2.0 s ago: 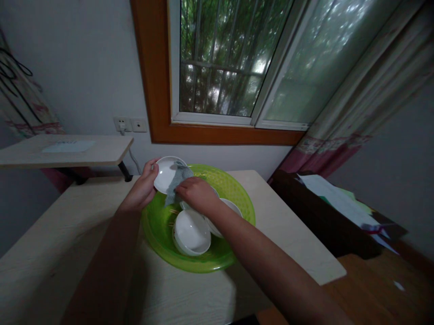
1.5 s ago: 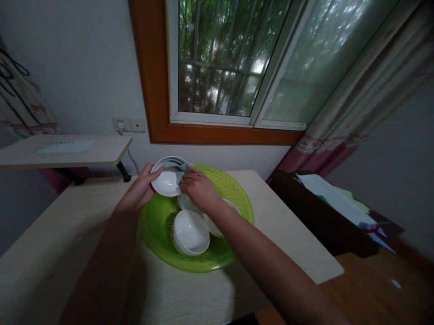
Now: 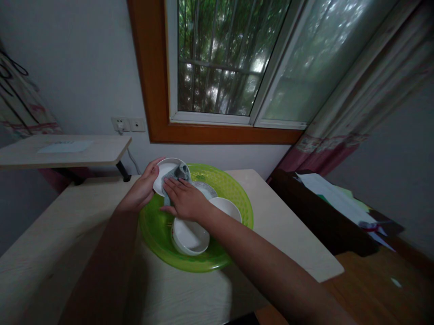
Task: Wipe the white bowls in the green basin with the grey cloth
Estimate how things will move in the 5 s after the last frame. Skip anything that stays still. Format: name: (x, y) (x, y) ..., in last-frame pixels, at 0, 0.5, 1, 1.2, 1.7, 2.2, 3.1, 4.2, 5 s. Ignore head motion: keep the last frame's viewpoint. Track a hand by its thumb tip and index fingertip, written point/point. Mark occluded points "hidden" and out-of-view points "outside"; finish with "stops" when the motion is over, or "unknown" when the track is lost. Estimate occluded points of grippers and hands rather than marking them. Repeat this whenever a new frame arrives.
grey cloth: (174, 178) (172, 185) (170, 183) (167, 187) (167, 186) (165, 193) (173, 186) (173, 178) (168, 183)
right hand: (161, 210)/(164, 185) (165, 210)/(169, 194) (158, 215)/(159, 186) (160, 207)/(163, 180) (169, 193)/(173, 177) (166, 199)/(176, 193) (174, 197)/(174, 196) (162, 209)/(166, 184) (160, 212)/(162, 195)

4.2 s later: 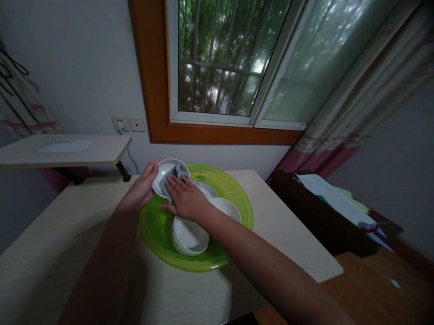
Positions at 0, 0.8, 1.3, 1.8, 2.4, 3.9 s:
right hand: (162, 209)/(166, 184) (160, 212)/(162, 195) (166, 200)/(176, 191) (165, 203)/(168, 195) (173, 197)/(174, 197) (177, 195)/(176, 194)

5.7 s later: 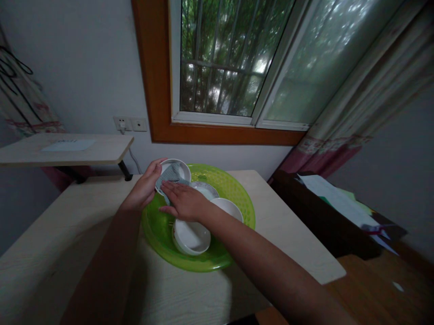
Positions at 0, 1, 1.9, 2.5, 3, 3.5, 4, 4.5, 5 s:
grey cloth: (172, 179) (171, 182) (180, 174) (178, 174) (177, 172) (170, 179) (176, 174) (170, 180) (175, 173)
right hand: (160, 211)/(161, 187) (161, 214)/(165, 194) (181, 194)/(182, 194) (185, 191)/(185, 191) (184, 190)/(185, 190) (167, 212)/(162, 191) (170, 195)/(181, 192) (165, 207)/(163, 192) (182, 193)/(180, 191)

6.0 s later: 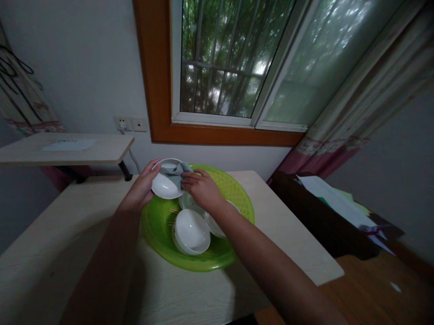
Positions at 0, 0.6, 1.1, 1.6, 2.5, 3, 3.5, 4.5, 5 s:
grey cloth: (176, 172) (171, 182) (174, 177) (172, 181) (172, 180) (174, 176) (173, 182) (169, 189) (176, 185)
right hand: (185, 189)/(182, 189) (167, 211)/(160, 192) (177, 199)/(172, 196) (173, 205)/(163, 194) (171, 200)/(166, 192) (173, 199)/(172, 192) (171, 199)/(173, 184) (171, 205)/(171, 192) (183, 192)/(182, 192)

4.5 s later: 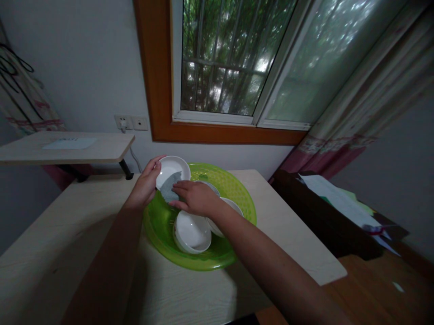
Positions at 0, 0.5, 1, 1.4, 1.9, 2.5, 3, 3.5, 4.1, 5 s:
grey cloth: (170, 188) (177, 183) (178, 183) (163, 191) (177, 179) (169, 188) (182, 178) (180, 179) (171, 183) (166, 190)
right hand: (172, 204)/(172, 191) (185, 191)/(183, 191) (185, 190)/(183, 189) (165, 215)/(161, 189) (173, 196)/(180, 189) (172, 205)/(168, 191) (185, 190)/(186, 191) (184, 192)/(186, 193) (160, 210)/(164, 185) (161, 219)/(161, 189)

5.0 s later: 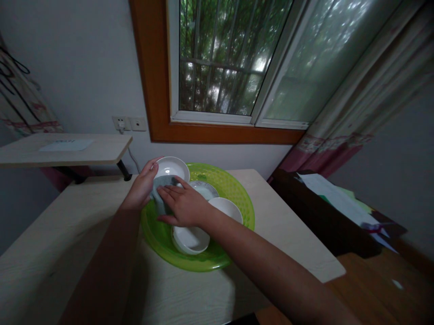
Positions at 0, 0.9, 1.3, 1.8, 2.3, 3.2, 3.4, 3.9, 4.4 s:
grey cloth: (163, 191) (165, 190) (173, 189) (176, 185) (177, 172) (173, 183) (177, 180) (208, 171) (205, 187)
right hand: (157, 220)/(158, 191) (165, 210)/(161, 193) (171, 202)/(176, 197) (175, 200)/(176, 199) (184, 190)/(186, 191) (173, 206)/(163, 195) (182, 198)/(172, 194) (218, 158)/(214, 157) (207, 169)/(206, 172)

